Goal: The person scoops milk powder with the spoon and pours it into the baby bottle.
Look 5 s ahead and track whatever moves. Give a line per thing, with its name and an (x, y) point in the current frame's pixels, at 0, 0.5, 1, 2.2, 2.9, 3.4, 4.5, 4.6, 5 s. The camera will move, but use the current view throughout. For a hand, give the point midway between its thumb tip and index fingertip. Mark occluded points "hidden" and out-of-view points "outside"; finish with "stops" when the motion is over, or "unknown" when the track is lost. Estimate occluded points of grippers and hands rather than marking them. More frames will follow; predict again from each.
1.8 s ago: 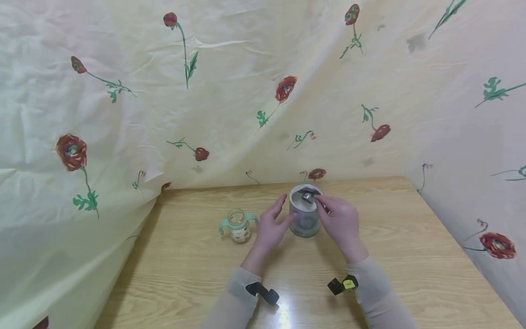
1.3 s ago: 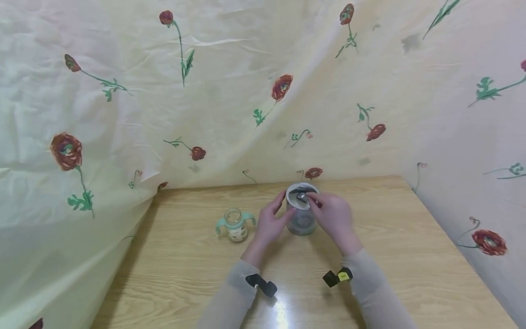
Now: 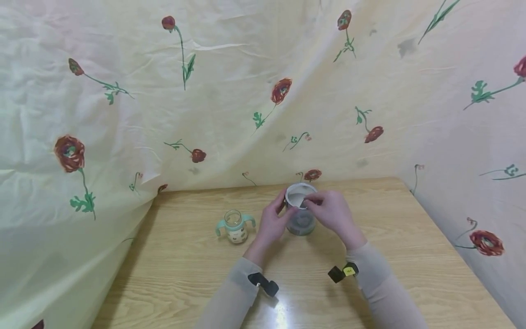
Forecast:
metal measuring spoon: (302, 205) (311, 199) (315, 196) stops
right hand: (314, 201) (333, 193) (341, 193) stops

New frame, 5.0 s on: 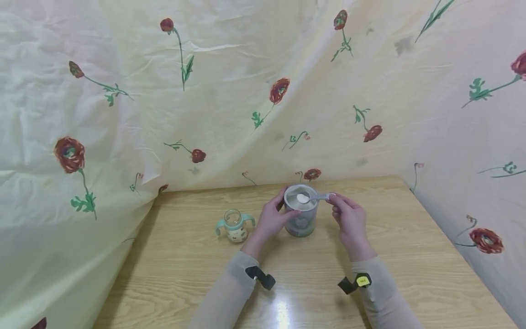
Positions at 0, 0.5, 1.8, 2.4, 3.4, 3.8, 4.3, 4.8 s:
metal measuring spoon: (314, 197) (312, 197) (289, 192) (270, 197) (247, 203) (246, 205) (244, 208) (243, 210)
left hand: (302, 197) (288, 195) (234, 206) (235, 214) (238, 219) stops
right hand: (339, 194) (338, 194) (316, 192) (297, 196) (271, 200) (269, 202) (266, 205) (262, 207)

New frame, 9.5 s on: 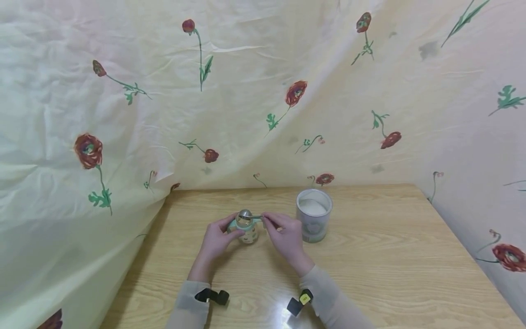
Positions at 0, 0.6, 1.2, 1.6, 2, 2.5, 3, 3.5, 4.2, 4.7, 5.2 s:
metal measuring spoon: (253, 217) (255, 214) (255, 214) (258, 211) (275, 200) (300, 193) (320, 197) (319, 201) (317, 203) (317, 211) (319, 211)
right hand: (271, 217) (271, 214) (271, 214) (277, 211) (297, 200) (325, 195) (341, 195) (333, 202) (330, 206) stops

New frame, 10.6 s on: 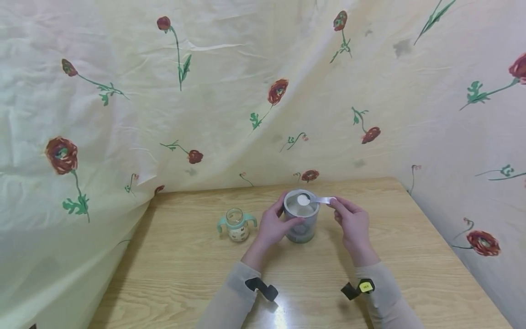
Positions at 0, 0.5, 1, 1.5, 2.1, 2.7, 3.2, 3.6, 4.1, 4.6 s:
metal measuring spoon: (315, 200) (315, 201) (312, 202) (309, 202) (305, 199) (290, 201) (274, 206) (251, 217) (247, 213) (247, 214)
left hand: (303, 204) (302, 204) (298, 205) (287, 211) (267, 207) (241, 208) (237, 214) (238, 217) stops
right hand: (339, 198) (340, 198) (336, 200) (334, 201) (331, 200) (317, 204) (299, 209) (277, 216) (270, 210) (268, 212)

